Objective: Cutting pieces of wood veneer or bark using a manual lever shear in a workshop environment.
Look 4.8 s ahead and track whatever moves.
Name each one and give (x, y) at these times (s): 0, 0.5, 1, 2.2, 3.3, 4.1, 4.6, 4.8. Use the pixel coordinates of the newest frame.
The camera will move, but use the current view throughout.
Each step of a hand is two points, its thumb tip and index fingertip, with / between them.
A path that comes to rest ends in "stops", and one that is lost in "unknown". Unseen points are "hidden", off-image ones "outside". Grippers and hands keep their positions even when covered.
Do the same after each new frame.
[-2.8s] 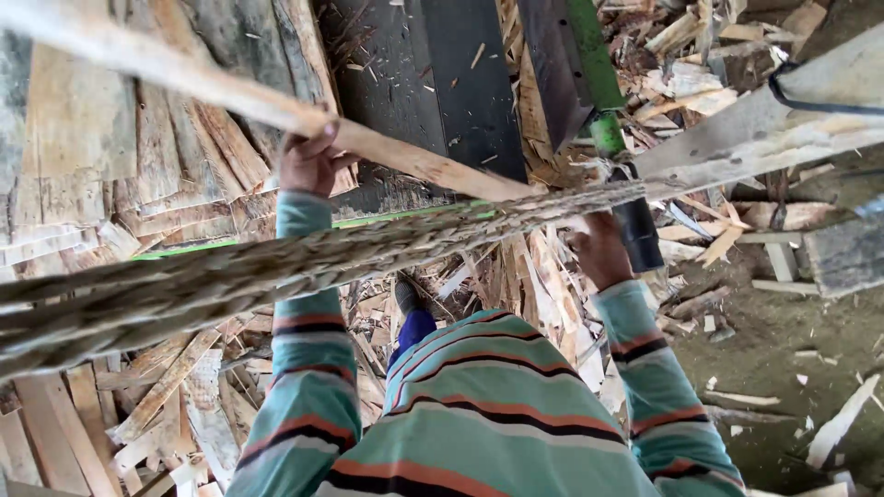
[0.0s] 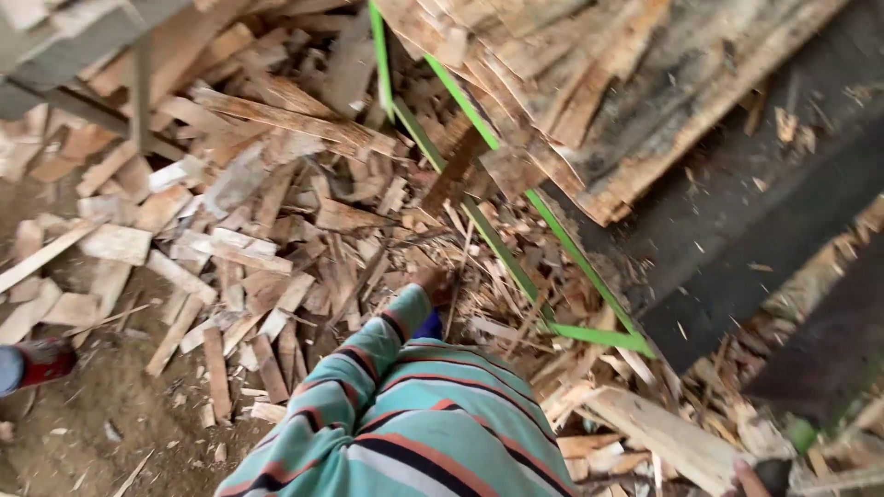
lever shear blade arm with green spine and black handle: (829, 331) (829, 331) (829, 331) (829, 331) (829, 331) (829, 331) (808, 397) (812, 388)
long orange-tan veneer sheet: outside outside outside (605, 45) (623, 217) (658, 324) (715, 318) (717, 310)
left hand: (432, 260)/(444, 262) (517, 214)/(519, 206) (521, 80)/(512, 45) (506, 111)/(510, 117) (525, 277)/(522, 277) (521, 371)/(524, 366) (542, 393)/(542, 386) (565, 382)/(566, 373)
right hand: (750, 447)/(765, 455) outside unknown

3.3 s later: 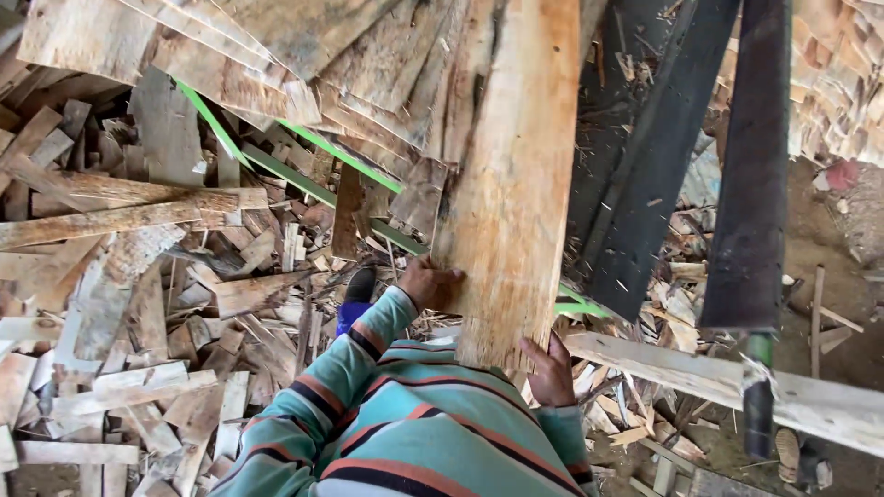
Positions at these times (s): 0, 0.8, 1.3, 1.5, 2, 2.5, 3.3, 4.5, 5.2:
lever shear blade arm with green spine and black handle: (753, 179) (753, 179) (711, 238) (711, 229) (703, 224) (676, 219) (641, 247) (709, 214) (708, 242)
long orange-tan veneer sheet: (518, 173) (602, 258) (640, 223) (636, 213) (648, 198) (644, 186) (632, 206) (666, 189) (661, 240)
left hand: (458, 271)/(456, 271) (500, 356)/(499, 347) (527, 360)/(522, 352) (538, 335)/(534, 325) (577, 286)/(568, 273) (585, 266)/(570, 254) (580, 268)/(565, 261) (575, 328)/(578, 307) (542, 307)/(539, 298)
right hand: (522, 348)/(519, 328) (542, 400)/(543, 378) (791, 483)/(736, 435) (717, 441)/(720, 420) (699, 427)/(712, 415) (657, 395)/(671, 386) (604, 369)/(617, 366) (702, 418)/(703, 418) (726, 432)/(724, 431)

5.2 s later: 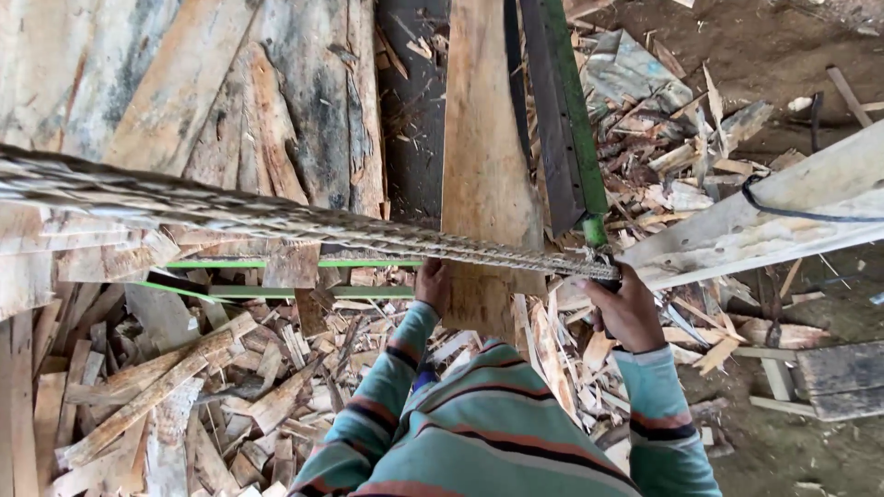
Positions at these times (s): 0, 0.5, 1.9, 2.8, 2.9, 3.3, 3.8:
lever shear blade arm with green spine and black handle: (564, 124) (565, 123) (568, 132) (559, 141) (555, 139) (554, 149) (564, 154)
long orange-tan veneer sheet: (488, 152) (496, 148) (504, 141) (501, 136) (498, 134) (497, 147) (500, 162)
left hand: (448, 264)/(445, 258) (476, 270)/(469, 267) (491, 224)/(477, 200) (487, 214)/(471, 190) stops
right hand: (580, 282)/(593, 282) (587, 278)/(598, 258) (593, 271)/(601, 264) (580, 279)/(585, 263) (576, 277)/(589, 265) (571, 278)/(585, 265) (576, 275)/(581, 266)

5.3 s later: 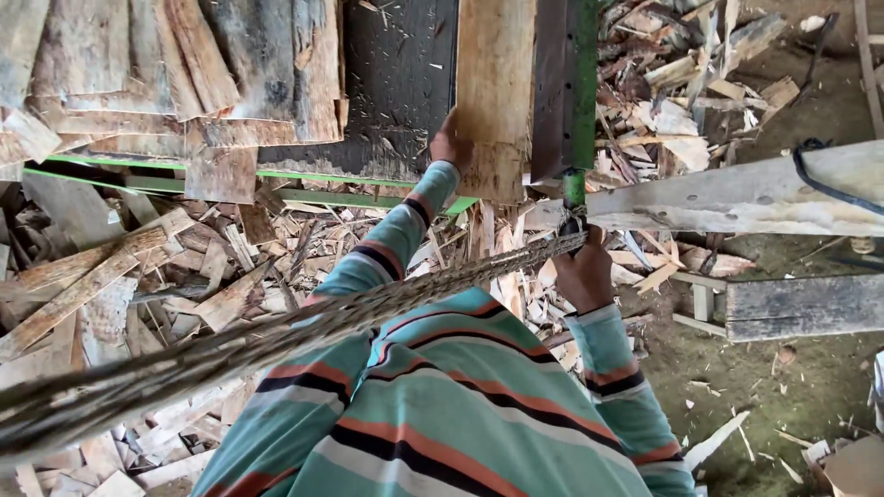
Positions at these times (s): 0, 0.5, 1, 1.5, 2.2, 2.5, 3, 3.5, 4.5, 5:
lever shear blade arm with green spine and black handle: (566, 94) (552, 104) (572, 89) (606, 85) (576, 45) stops
long orange-tan veneer sheet: (495, 80) (493, 93) (476, 76) (445, 89) (451, 67) (444, 55) (377, 77) (334, 149) (263, 180) (220, 140)
left hand: (468, 137)/(458, 104) (465, 142)/(455, 106) (444, 167)/(439, 132) (392, 221)/(396, 209) (396, 253)/(403, 244) (394, 241)/(397, 237) (295, 262)/(294, 244) (298, 247)/(315, 233) (193, 224)/(176, 217) (121, 149)/(73, 126)
right hand: (561, 244)/(578, 232) (529, 248)/(547, 229) (549, 260)/(577, 245) (621, 257)/(611, 240) (476, 228)/(477, 224) (488, 262)/(489, 260) (526, 336)/(532, 337) (482, 310)/(475, 308) (391, 181)/(384, 179) (527, 219)/(523, 220)

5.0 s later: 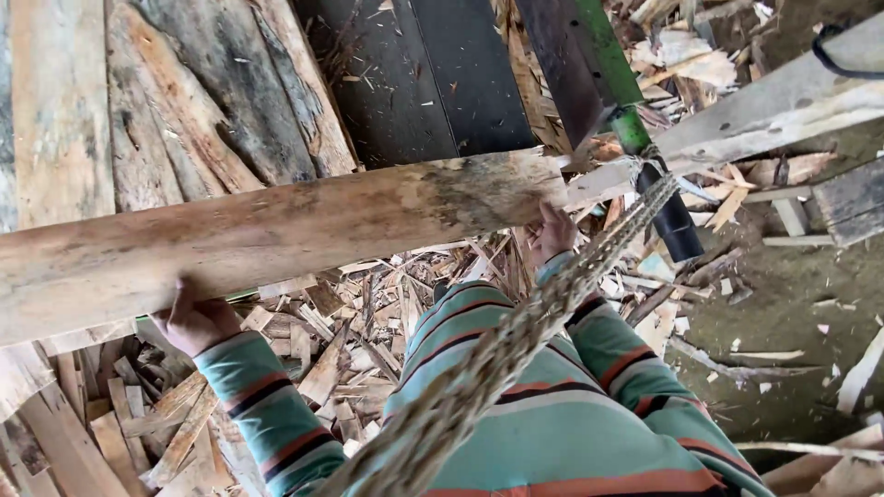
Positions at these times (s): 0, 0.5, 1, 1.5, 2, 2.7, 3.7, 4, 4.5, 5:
lever shear blade arm with green spine and black handle: (580, 76) (568, 73) (578, 73) (593, 70) (539, 60) (586, 30) (549, 68) (559, 52) (178, 10) (178, 10)
long orange-tan veneer sheet: (256, 242) (242, 205) (240, 189) (240, 190) (227, 204) (210, 220) (221, 256) (194, 307) (253, 308) (181, 366)
left hand: (183, 281)/(140, 277) (187, 241)/(147, 241) (189, 226)/(150, 232) (198, 217)/(167, 225) (223, 226)/(200, 233) (208, 236)/(194, 234) (228, 269)/(222, 265) (196, 319)/(191, 306) (235, 341)/(212, 339) (131, 430)/(112, 426)
right hand: (547, 202)/(544, 204) (682, 183)/(639, 179) (635, 238)/(633, 217) (649, 226)/(661, 212) (587, 234)/(595, 223) (640, 188)/(659, 187) (586, 226)/(593, 218) (613, 164)/(625, 169) (543, 217)/(545, 209) (472, 232)/(472, 231)

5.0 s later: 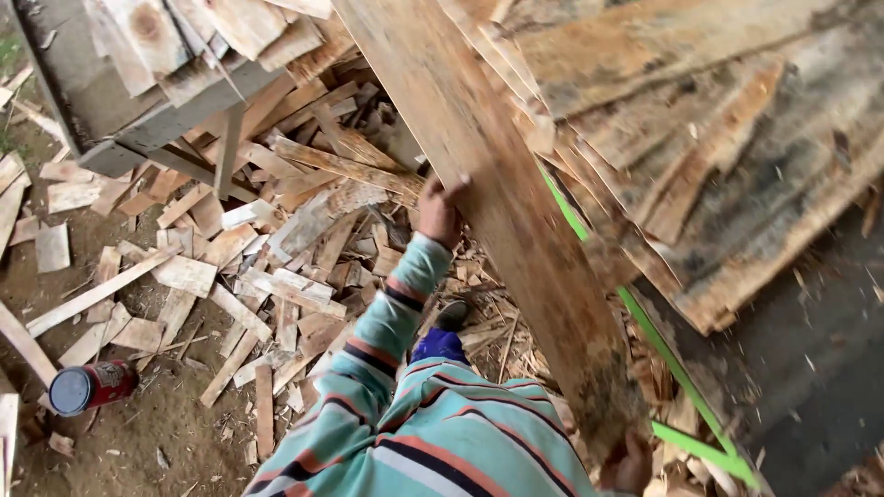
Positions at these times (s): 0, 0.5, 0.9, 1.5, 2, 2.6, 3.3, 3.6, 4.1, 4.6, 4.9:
long orange-tan veneer sheet: (483, 193) outside hidden hidden hidden hidden hidden hidden hidden hidden hidden
wide tan veneer sheet with dark stains: (677, 41) (677, 41) (677, 41) (677, 41) (677, 41) (655, 100) (651, 113) (682, 122) (694, 185) (692, 271) (705, 294)
narrow ragged orange bark strip: (711, 149) (711, 149) (711, 149) (711, 149) (736, 185) (785, 197) (721, 227) (723, 228) (736, 294) outside hidden
left hand: (463, 185)/(464, 169) (323, 53)/(303, 17) (515, 97)/(511, 56) (627, 154)/(628, 110) (624, 99)/(628, 50) (574, 124)/(552, 78) (570, 101)/(562, 89) (598, 112)/(601, 112) (611, 178)/(626, 179) (577, 310)/(591, 300) (580, 334)/(596, 319)
right hand: (626, 434)/(625, 433) (434, 220)/(437, 202) (507, 309)/(508, 304) (595, 268)/(592, 263) (643, 257)/(703, 265) (687, 309)/(712, 307) (642, 329)/(690, 349) (651, 337)/(657, 339) (649, 376)/(662, 372) outside (649, 492)/(640, 466)

